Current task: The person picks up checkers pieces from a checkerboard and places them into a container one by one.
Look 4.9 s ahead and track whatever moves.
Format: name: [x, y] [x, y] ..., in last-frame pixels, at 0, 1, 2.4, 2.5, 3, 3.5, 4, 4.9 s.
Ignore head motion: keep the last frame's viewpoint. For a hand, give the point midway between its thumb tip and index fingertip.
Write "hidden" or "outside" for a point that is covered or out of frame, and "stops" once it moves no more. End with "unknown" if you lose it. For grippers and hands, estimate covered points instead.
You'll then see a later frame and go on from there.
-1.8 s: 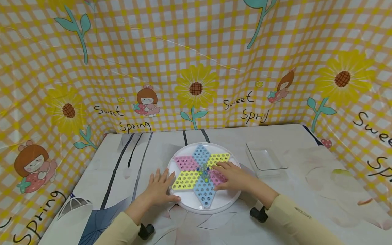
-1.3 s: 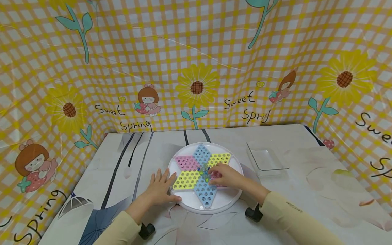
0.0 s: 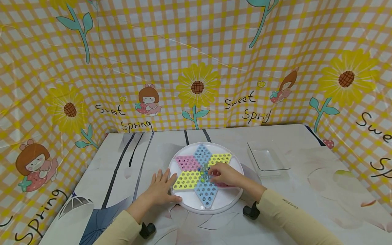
pale blue glass marble: [210, 174] [221, 161] [251, 142] [254, 141] [265, 143] [269, 147] hidden hidden
right hand: [220, 178] [230, 162] [259, 143] [262, 142] [272, 144] [277, 146] [266, 144] [234, 153]

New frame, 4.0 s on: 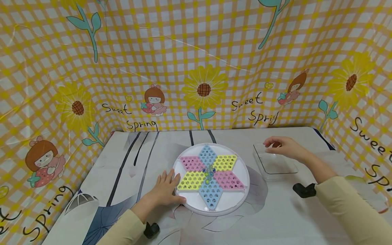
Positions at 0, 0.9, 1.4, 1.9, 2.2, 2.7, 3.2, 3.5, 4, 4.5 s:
dark blue glass marble: [214, 171] [214, 171] [214, 171] [214, 171] [214, 171] [215, 171] [215, 171] [216, 171] [217, 166] [226, 156]
right hand: [273, 147] [240, 155] [229, 160] [226, 164] [225, 167] [224, 171] [225, 172] [226, 172] [228, 166] [235, 158]

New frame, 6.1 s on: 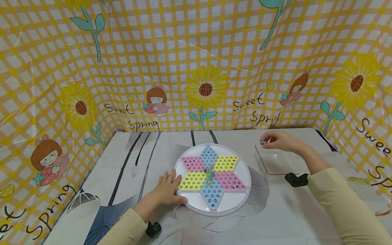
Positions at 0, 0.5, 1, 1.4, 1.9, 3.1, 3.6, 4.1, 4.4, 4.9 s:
dark blue glass marble: [263, 143] [274, 143] [280, 146] [259, 160] stops
right hand: [270, 145] [282, 144] [288, 147] [288, 146] [273, 145] [230, 167] [225, 173] stops

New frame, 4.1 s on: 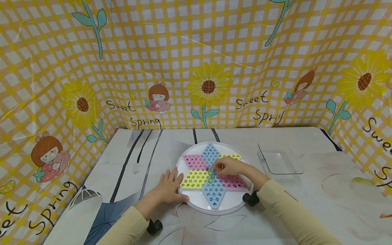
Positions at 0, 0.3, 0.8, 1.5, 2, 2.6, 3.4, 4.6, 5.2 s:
turquoise glass marble: [215, 173] [216, 173] [216, 172] [224, 163] [228, 158] [240, 151] [265, 152] [274, 173] [274, 173]
right hand: [226, 173] [226, 174] [228, 174] [233, 164] [237, 160] [250, 153] [273, 152] [290, 156] [280, 154]

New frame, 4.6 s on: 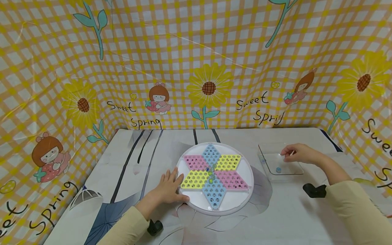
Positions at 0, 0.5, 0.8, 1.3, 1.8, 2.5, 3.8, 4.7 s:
clear greenish glass marble: [214, 165] [214, 165] [214, 165] [214, 165] [214, 165] [214, 165] [216, 165] [222, 161]
right hand: [290, 157] [280, 154] [270, 154] [251, 159] [236, 164] [226, 165] [226, 166] [233, 162]

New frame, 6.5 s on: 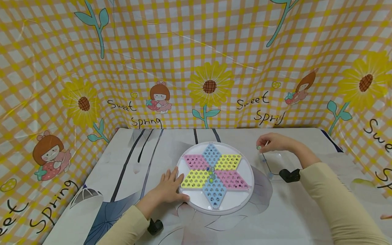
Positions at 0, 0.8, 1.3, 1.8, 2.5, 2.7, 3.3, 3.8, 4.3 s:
clear greenish glass marble: [259, 148] [277, 149] [283, 151] [280, 164] hidden hidden hidden hidden hidden
right hand: [268, 149] [284, 152] [290, 153] [292, 154] [277, 151] [269, 153] [243, 160] [231, 163] [225, 166]

